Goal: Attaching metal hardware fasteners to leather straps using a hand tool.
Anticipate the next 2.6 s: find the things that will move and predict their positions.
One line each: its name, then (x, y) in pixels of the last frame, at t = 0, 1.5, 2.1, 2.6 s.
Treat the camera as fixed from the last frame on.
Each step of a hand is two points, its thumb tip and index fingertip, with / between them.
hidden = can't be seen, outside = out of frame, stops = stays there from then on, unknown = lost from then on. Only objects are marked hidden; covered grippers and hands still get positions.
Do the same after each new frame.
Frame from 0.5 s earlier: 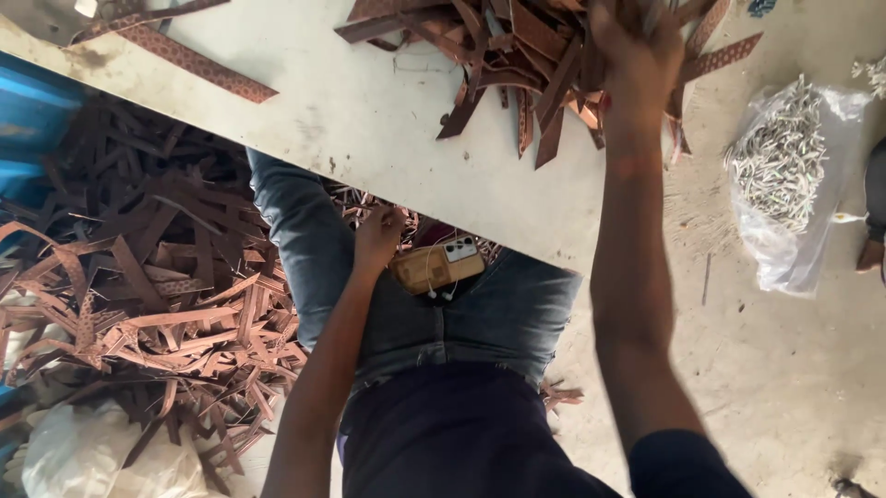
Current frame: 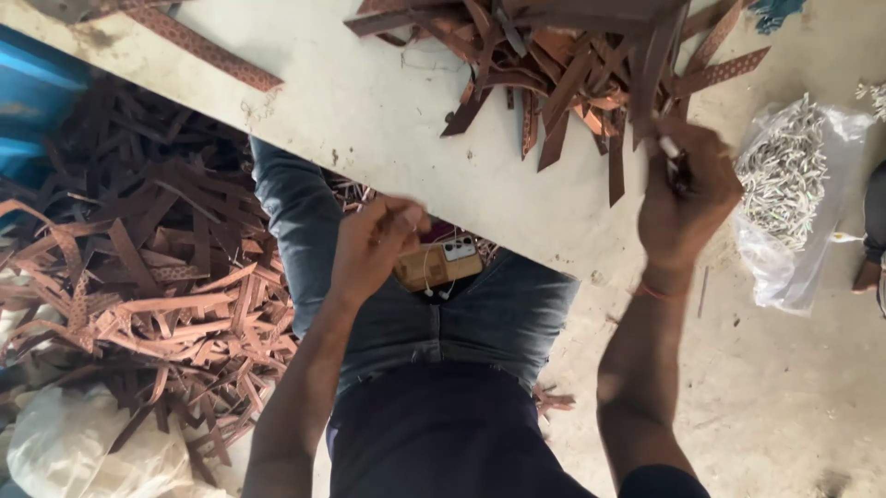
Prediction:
brown V-shaped leather strap: (653, 72) (478, 154) (478, 163) (474, 166)
small red-handled metal hand tool: (676, 166) (525, 193) (505, 210) (505, 211)
left hand: (413, 213)/(420, 205) (475, 197)/(468, 178) (471, 184)/(465, 182) (462, 182)/(462, 181)
right hand: (642, 147)/(649, 141) (523, 183)/(512, 171) (501, 203)/(499, 182) (482, 209)/(494, 180)

